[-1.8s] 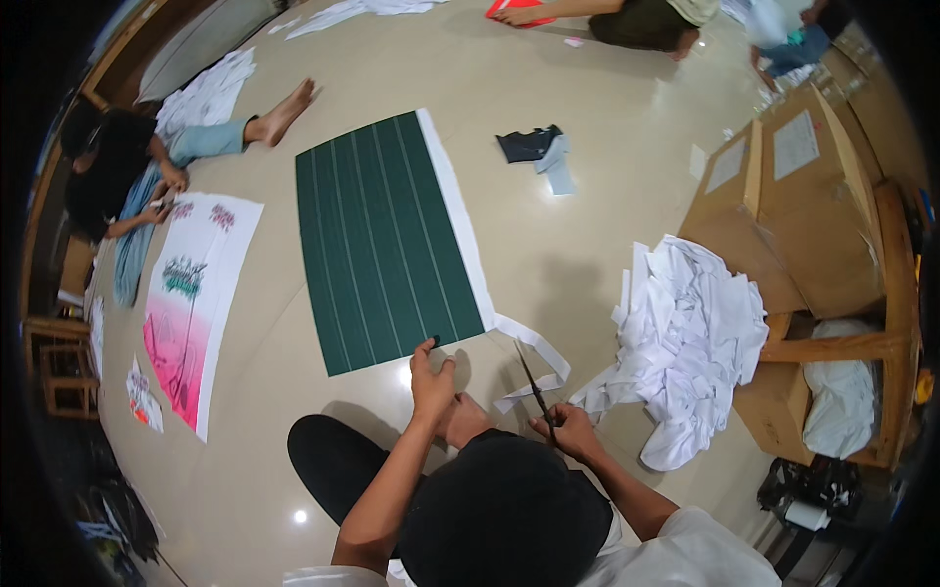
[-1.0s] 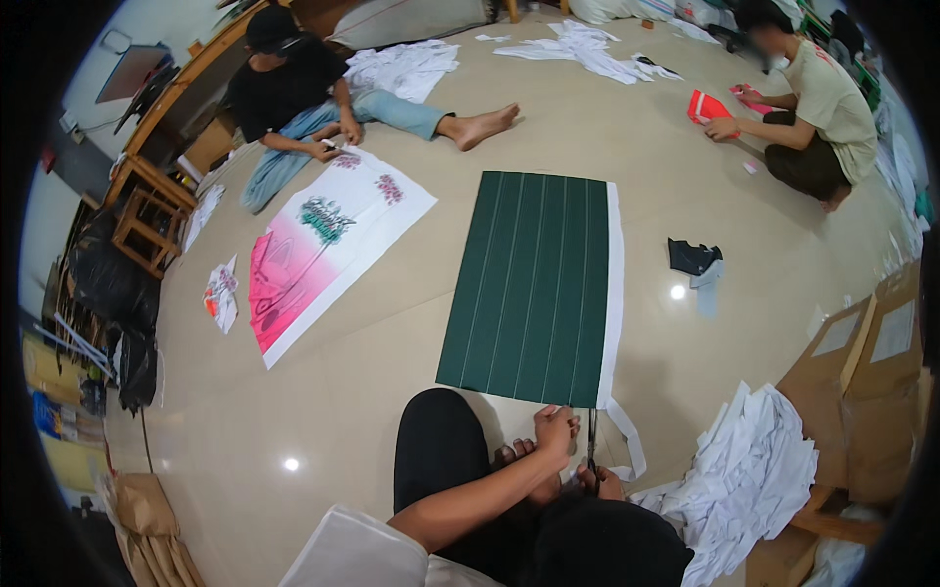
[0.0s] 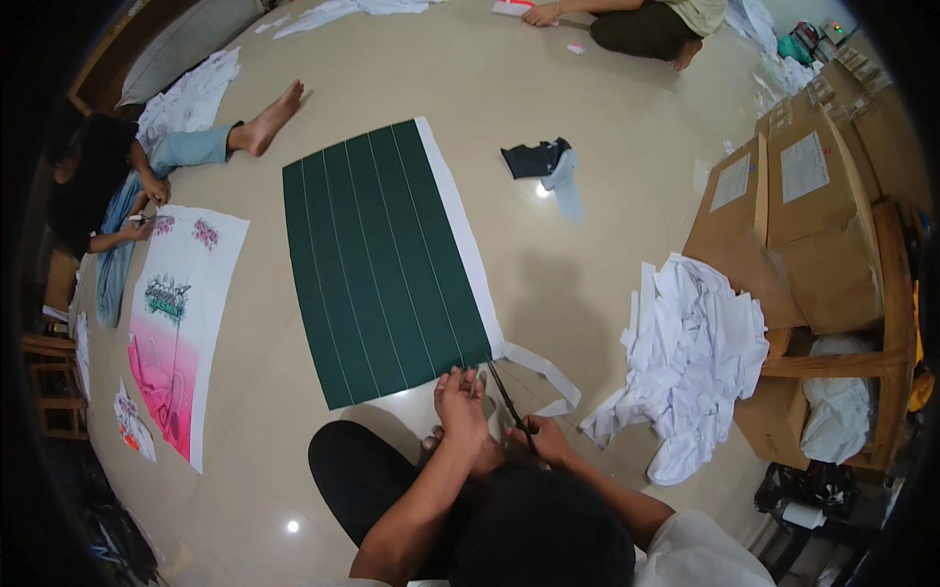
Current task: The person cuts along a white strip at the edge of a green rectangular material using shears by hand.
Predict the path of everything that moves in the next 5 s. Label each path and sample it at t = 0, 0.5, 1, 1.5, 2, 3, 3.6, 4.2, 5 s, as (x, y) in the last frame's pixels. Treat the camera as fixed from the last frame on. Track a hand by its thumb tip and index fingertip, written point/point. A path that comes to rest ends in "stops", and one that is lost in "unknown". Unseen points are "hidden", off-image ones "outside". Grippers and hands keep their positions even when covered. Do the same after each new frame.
black shears: (511, 408) (514, 407) (514, 401) (506, 392) (509, 393) (507, 393) (508, 393) (509, 393) (504, 378)
left hand: (455, 373)/(452, 371) (473, 362)/(483, 371) (482, 361)/(486, 371) stops
right hand: (508, 433)/(522, 442) (507, 426)/(522, 438) (509, 424)/(520, 437) (502, 418)/(514, 432) (503, 414)/(516, 428) (504, 417)/(515, 430) (506, 421)/(515, 431) (507, 423)/(516, 432) (502, 403)/(508, 413)

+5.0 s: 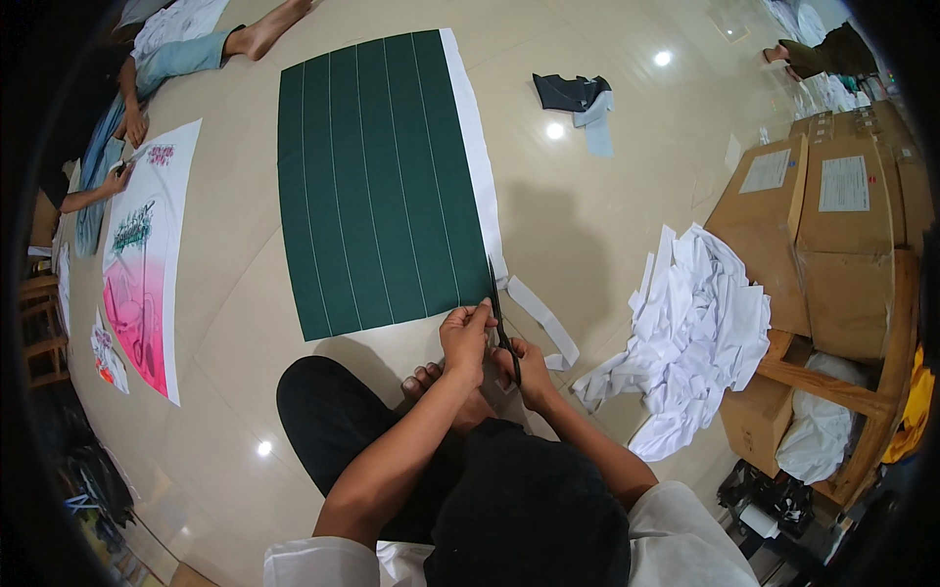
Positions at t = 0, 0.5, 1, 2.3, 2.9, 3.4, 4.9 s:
black shears: (499, 323) (499, 318) (498, 319) (493, 294) stops
right hand: (494, 351)/(499, 362) (493, 349)/(501, 358) (493, 353)/(501, 362) (488, 326)/(495, 334) stops

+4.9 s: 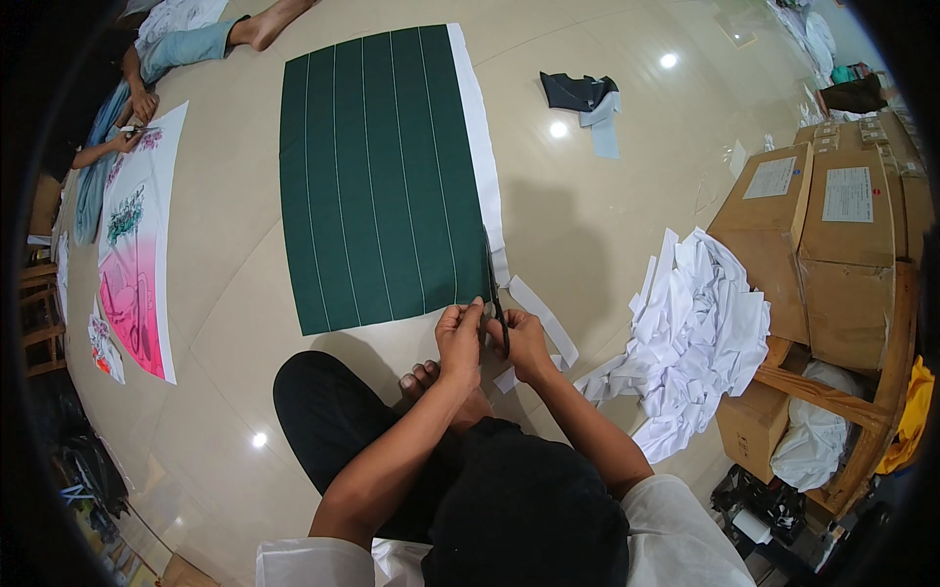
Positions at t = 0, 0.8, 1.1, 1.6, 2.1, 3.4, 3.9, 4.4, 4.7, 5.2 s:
black shears: (495, 291) (493, 272) (492, 271) (493, 270) (492, 270) (491, 275) (490, 257) stops
right hand: (488, 323)/(496, 332) (486, 302)/(492, 312) (486, 302)/(495, 311) (486, 302)/(495, 310) (485, 303)/(495, 311) (485, 306)/(494, 314) (485, 286)/(496, 297) stops

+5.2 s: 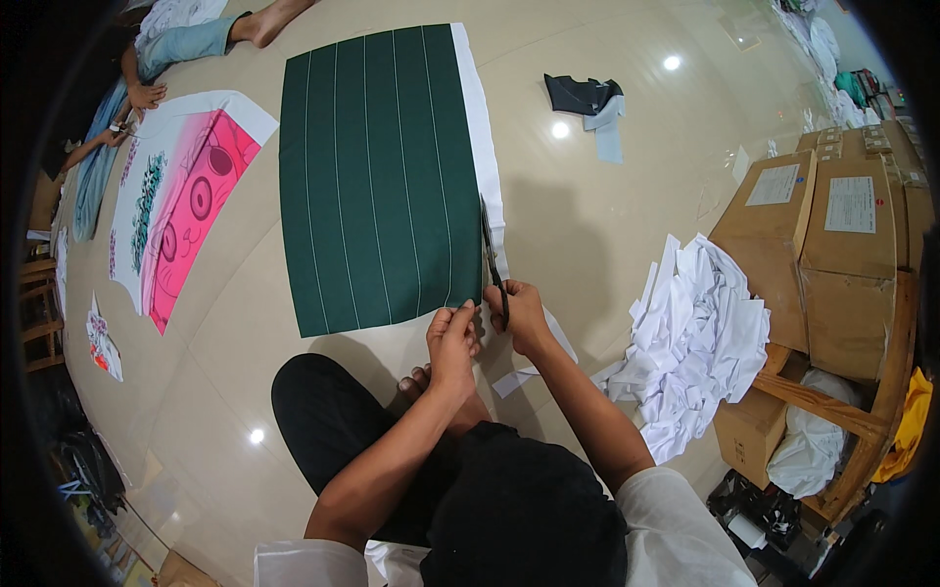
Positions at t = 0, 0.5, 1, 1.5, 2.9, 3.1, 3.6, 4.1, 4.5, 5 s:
black shears: (492, 263) (491, 249) (491, 249) (491, 251) (488, 238) (488, 239) (489, 231) (485, 218) stops
right hand: (486, 290)/(495, 300) (484, 277)/(494, 288) (485, 277)/(494, 289) (483, 278)/(494, 290) (477, 260)/(488, 272) (477, 260)/(488, 272) (477, 251)/(490, 265) (472, 235)/(487, 251) stops

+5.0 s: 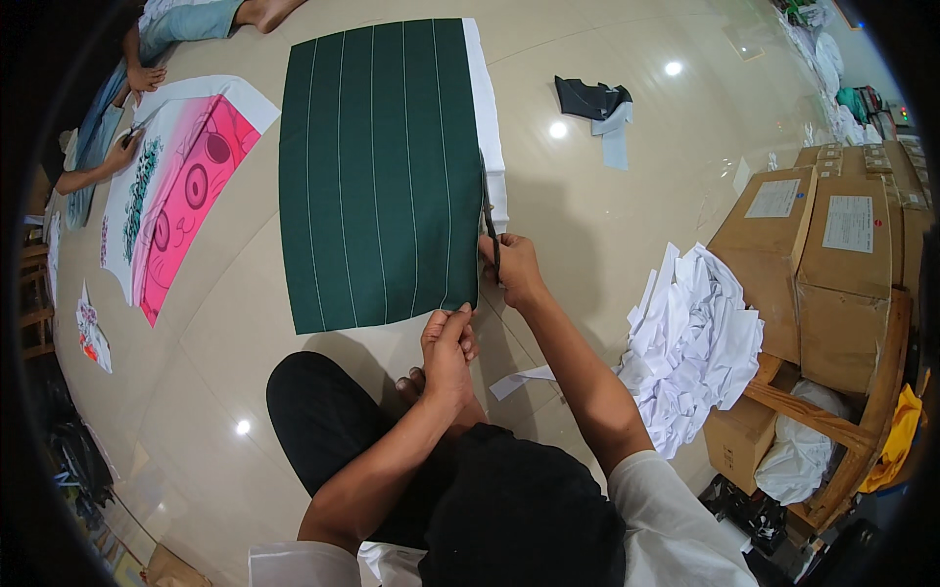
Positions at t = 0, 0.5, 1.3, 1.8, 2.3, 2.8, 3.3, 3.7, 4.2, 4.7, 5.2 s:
black shears: (489, 217) (490, 219) (491, 213) (489, 204) (488, 205) (489, 201) (486, 192) (487, 194) (486, 186) (484, 185) (506, 231)
right hand: (477, 237)/(490, 252) (478, 242)/(493, 253) (478, 233)/(493, 249) (476, 222)/(489, 234) (475, 226)/(487, 237) (476, 219)/(485, 234) (473, 210)/(486, 223) (471, 212)/(486, 226) (473, 206)/(486, 220) (472, 204)/(482, 214) (499, 258)/(514, 271)

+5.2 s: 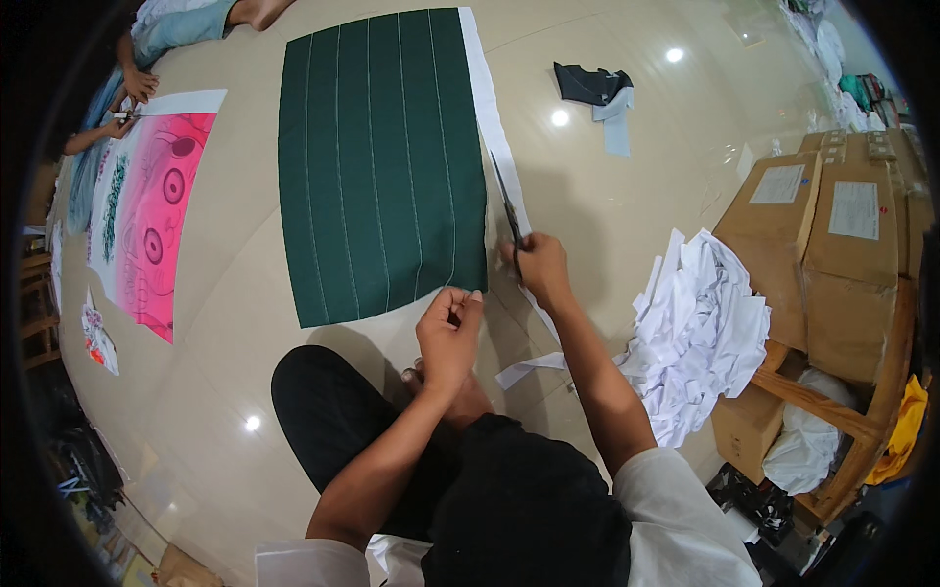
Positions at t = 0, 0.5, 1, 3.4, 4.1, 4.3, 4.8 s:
green striped fabric with white edge: (386, 166) (395, 177) (412, 210) stops
black shears: (511, 219) (535, 244) (560, 321) (515, 252) stops
left hand: (479, 301)/(471, 307) (441, 295)/(436, 287) (474, 317)/(460, 294) (479, 323)/(469, 312) stops
right hand: (504, 246)/(519, 259) (536, 285)/(550, 285) (555, 356)/(569, 361) (508, 277)/(515, 292) stops

